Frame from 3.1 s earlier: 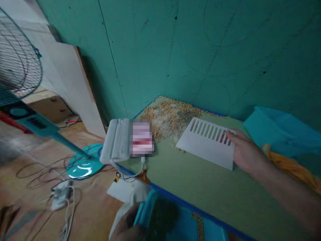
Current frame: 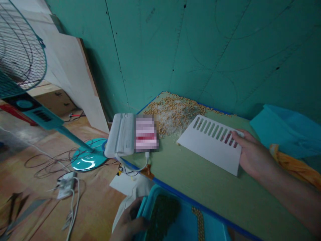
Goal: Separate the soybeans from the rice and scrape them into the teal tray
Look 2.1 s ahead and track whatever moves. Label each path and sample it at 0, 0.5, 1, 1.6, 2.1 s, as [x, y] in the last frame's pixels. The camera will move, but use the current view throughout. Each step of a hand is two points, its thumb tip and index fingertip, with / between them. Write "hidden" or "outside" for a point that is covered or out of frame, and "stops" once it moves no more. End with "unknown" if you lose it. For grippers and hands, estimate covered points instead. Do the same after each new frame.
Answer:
white slotted plastic scraper: [212, 143] [205, 145] [199, 146] [197, 155] [195, 159]
teal plastic tray: [181, 219] [172, 213] [163, 208] stops
right hand: [229, 132]/[233, 132] [221, 132]/[224, 132] [214, 131]/[215, 132] [212, 139]/[213, 139] [208, 142]/[210, 141]

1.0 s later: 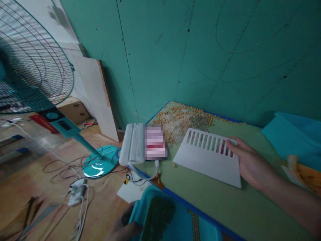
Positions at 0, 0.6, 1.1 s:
white slotted plastic scraper: [209, 156] [207, 165] [205, 169]
right hand: [224, 141]/[225, 141] [222, 149]/[223, 149] [218, 151]/[220, 151]

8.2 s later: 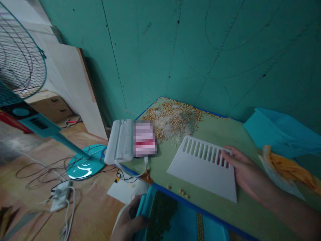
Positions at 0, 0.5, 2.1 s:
white slotted plastic scraper: [205, 167] [222, 186] [206, 186]
right hand: [221, 150]/[220, 151] [238, 168]/[236, 165] [221, 163]/[222, 162]

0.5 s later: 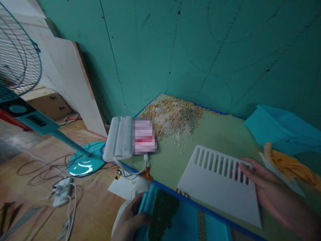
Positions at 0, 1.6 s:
white slotted plastic scraper: [222, 183] [206, 183]
right hand: [239, 165]/[237, 162] [222, 160]/[222, 160]

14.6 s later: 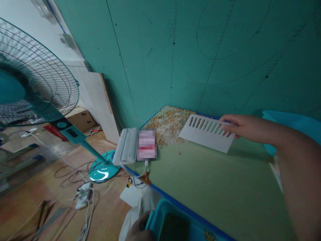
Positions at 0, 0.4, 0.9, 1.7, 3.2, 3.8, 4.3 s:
white slotted plastic scraper: [208, 133] [210, 136] [210, 135] [211, 139] [208, 140] [207, 145] [203, 151]
right hand: [221, 128]/[218, 129] [223, 129]/[220, 131] [222, 130]/[221, 131] [221, 133]/[218, 132] [221, 135]/[219, 135] [217, 138]/[216, 139] [214, 146]/[214, 143]

